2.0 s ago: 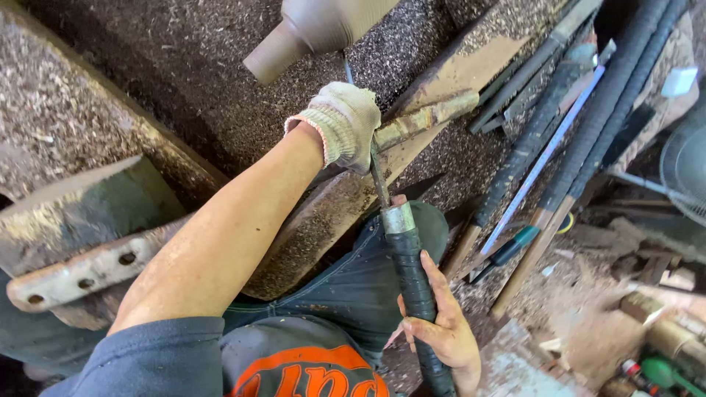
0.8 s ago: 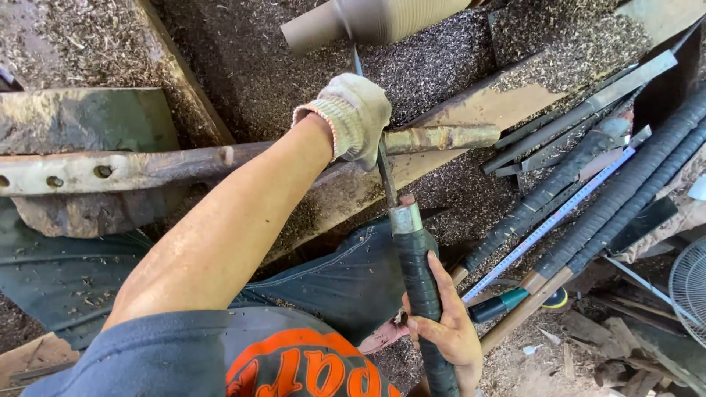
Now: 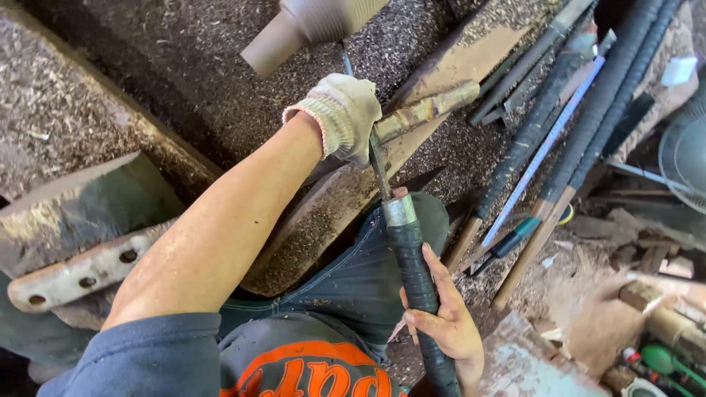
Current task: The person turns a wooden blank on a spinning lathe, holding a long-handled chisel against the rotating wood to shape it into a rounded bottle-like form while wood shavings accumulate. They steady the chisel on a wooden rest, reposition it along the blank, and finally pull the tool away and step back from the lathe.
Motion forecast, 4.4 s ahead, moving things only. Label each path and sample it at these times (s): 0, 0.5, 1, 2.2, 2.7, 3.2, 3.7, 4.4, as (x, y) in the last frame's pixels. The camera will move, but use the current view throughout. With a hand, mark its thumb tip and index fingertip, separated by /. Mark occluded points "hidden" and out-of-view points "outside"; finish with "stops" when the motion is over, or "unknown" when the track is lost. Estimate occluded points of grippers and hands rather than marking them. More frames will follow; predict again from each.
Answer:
long chisel with black-wrapped handle: (399, 211) (384, 217) (393, 212) (429, 194) (414, 249) (383, 233) (389, 230) (410, 223)
wooden tool rest bar with holes: (160, 236) (160, 236) (160, 236) (160, 236) (102, 263) (274, 210) stops
left hand: (357, 163)/(358, 127) (349, 166)/(349, 125) (346, 162)/(339, 132) (368, 161)/(358, 133) (382, 123)/(359, 112) (351, 161)/(367, 135) (352, 153)/(362, 135) (362, 158)/(363, 138)
right hand: (408, 318)/(427, 249) (380, 322)/(408, 256) (410, 320)/(424, 249) (467, 286)/(464, 218) (448, 353)/(433, 283) (379, 341)/(404, 260) (393, 337)/(410, 260) (429, 324)/(433, 249)

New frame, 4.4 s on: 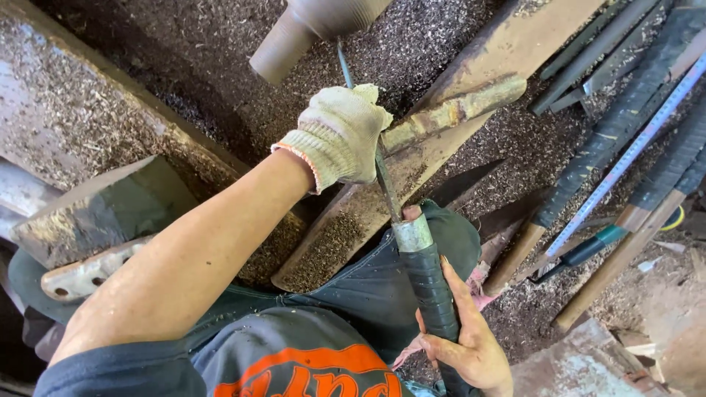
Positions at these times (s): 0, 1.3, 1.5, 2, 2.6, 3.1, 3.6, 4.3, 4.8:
long chisel with black-wrapped handle: (413, 234) (390, 246) (381, 250) (394, 243) (426, 234) (438, 232) (438, 232) (406, 241) (390, 245)
left hand: (363, 160)/(366, 137) (351, 167)/(356, 144) (349, 164)/(352, 144) (347, 172)/(349, 146) (371, 170)/(371, 145) (379, 172)/(378, 144) (381, 168)/(380, 142) (362, 167)/(363, 144) (356, 175)/(356, 143)
right hand: (422, 346)/(443, 262) (384, 360)/(419, 278) (366, 361)/(408, 281) (395, 357)/(428, 273) (442, 345)/(462, 261) (457, 340)/(476, 258) (456, 338)/(474, 257) (400, 355)/(439, 276) (374, 355)/(419, 279)

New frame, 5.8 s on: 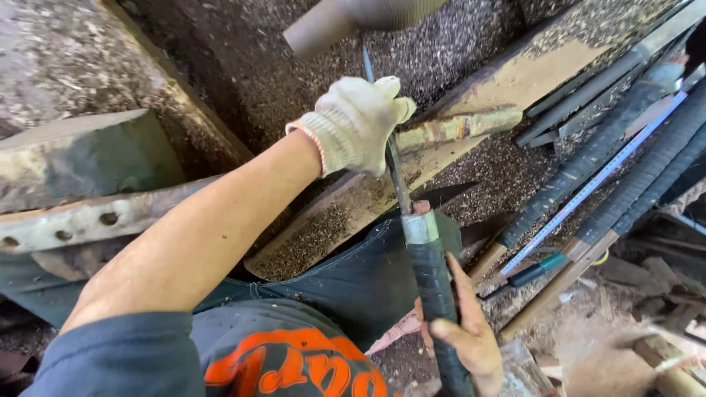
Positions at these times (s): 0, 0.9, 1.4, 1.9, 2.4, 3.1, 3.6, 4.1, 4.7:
long chisel with black-wrapped handle: (420, 227) (434, 249) (409, 222) (393, 217) (378, 218) (385, 216) (404, 214) (388, 219) (362, 223)
wooden tool rest bar with holes: (193, 192) (255, 163) (145, 145) stops
left hand: (368, 168)/(377, 125) (378, 142)/(400, 111) (395, 120)/(410, 109) (363, 142)/(366, 121) (363, 147)/(368, 120) (361, 147)/(360, 123) (369, 143)/(362, 120) (364, 151)/(361, 126) (354, 153)/(357, 123)
right hand: (436, 327)/(448, 257) (465, 350)/(467, 277) (432, 342)/(443, 253) (405, 333)/(426, 244) (377, 334)/(402, 259) (391, 335)/(413, 257) (431, 326)/(441, 246) (393, 334)/(416, 259) (347, 335)/(383, 268)

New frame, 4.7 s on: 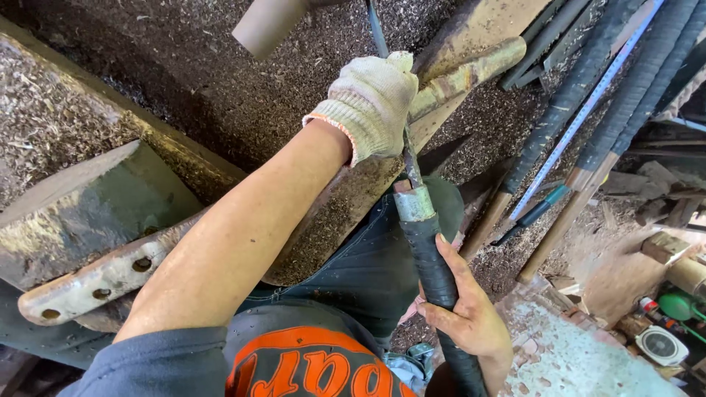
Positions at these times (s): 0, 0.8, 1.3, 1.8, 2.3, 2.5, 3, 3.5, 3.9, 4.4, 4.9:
long chisel with black-wrapped handle: (414, 204) (451, 191) (439, 190) (429, 206) (419, 193) (417, 195) (425, 187) (427, 187) (416, 193) (402, 201) (426, 193)
left hand: (393, 136)/(390, 105) (407, 128)/(395, 110) (404, 139)/(396, 112) (416, 82)/(389, 60) (393, 132)/(385, 108) (392, 130)/(385, 103) (384, 127)/(376, 105) (385, 128)/(375, 109) (379, 133)/(374, 106) (375, 136)/(372, 101) (383, 128)/(378, 105)
right hand: (421, 313)/(439, 242) (491, 293)/(486, 221) (469, 292)/(458, 241) (458, 313)/(469, 244) (429, 307)/(448, 218) (428, 303)/(445, 221) (457, 289)/(460, 208) (460, 292)/(461, 216) (436, 300)/(442, 233) (411, 307)/(425, 241) (454, 298)/(456, 231)

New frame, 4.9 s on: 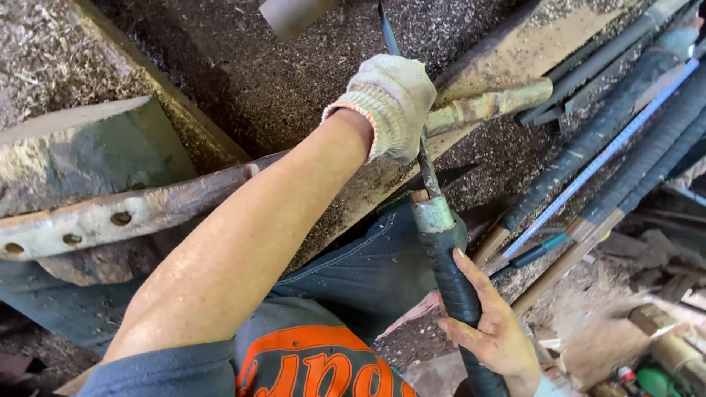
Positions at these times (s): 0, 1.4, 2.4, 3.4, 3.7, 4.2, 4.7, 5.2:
long chisel with black-wrapped handle: (432, 214) (429, 213) (449, 206) (416, 215) (422, 214) (437, 204) (463, 220) (487, 223)
wooden tool rest bar with holes: (243, 174) (243, 174) (243, 174) (243, 174) (243, 174) (243, 174) (243, 174) (335, 165)
left hand: (400, 141)/(397, 116) (404, 149)/(404, 116) (410, 141)/(407, 115) (399, 147)/(397, 122) (402, 143)/(401, 117) (406, 138)/(403, 114) (406, 139)/(447, 77) (358, 179)/(304, 149)
right hand: (445, 329)/(457, 258) (435, 327)/(451, 258) (470, 316)/(479, 246) (407, 330)/(430, 263) (421, 326)/(439, 259) (452, 315)/(459, 248) (498, 325)/(501, 242) (535, 320)/(526, 248)

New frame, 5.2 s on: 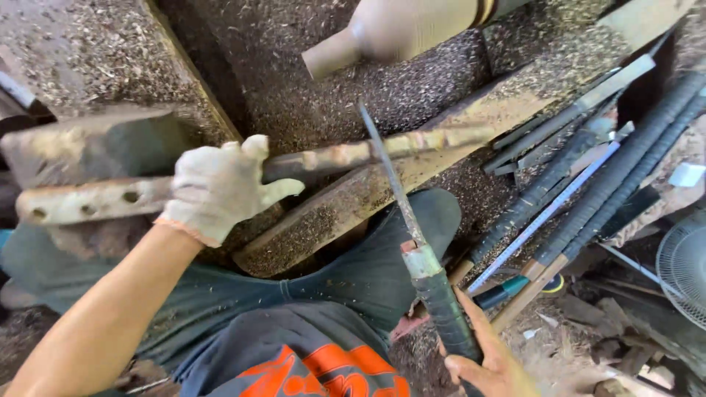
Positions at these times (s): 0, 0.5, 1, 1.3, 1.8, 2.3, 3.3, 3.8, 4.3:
long chisel with black-wrapped handle: (421, 261) (428, 229) (430, 221) (416, 227) (410, 227) (419, 226) (419, 222) (410, 226) (419, 222)
wooden tool rest bar with holes: (270, 169) (238, 173) stops
left hand: (298, 191)/(254, 155) (376, 135)/(400, 120) (384, 135)/(389, 122) (379, 139)/(388, 123) (379, 137)/(389, 123) (380, 142)/(384, 125) (378, 142)/(382, 118) (382, 130)/(390, 117) (376, 130)/(378, 114)
right hand: (450, 364)/(454, 291) (466, 327)/(469, 249) (467, 325)/(463, 243) (437, 327)/(445, 253) (424, 327)/(433, 257) (442, 326)/(447, 253) (444, 321)/(449, 249) (424, 331)/(437, 259) (455, 320)/(453, 250)

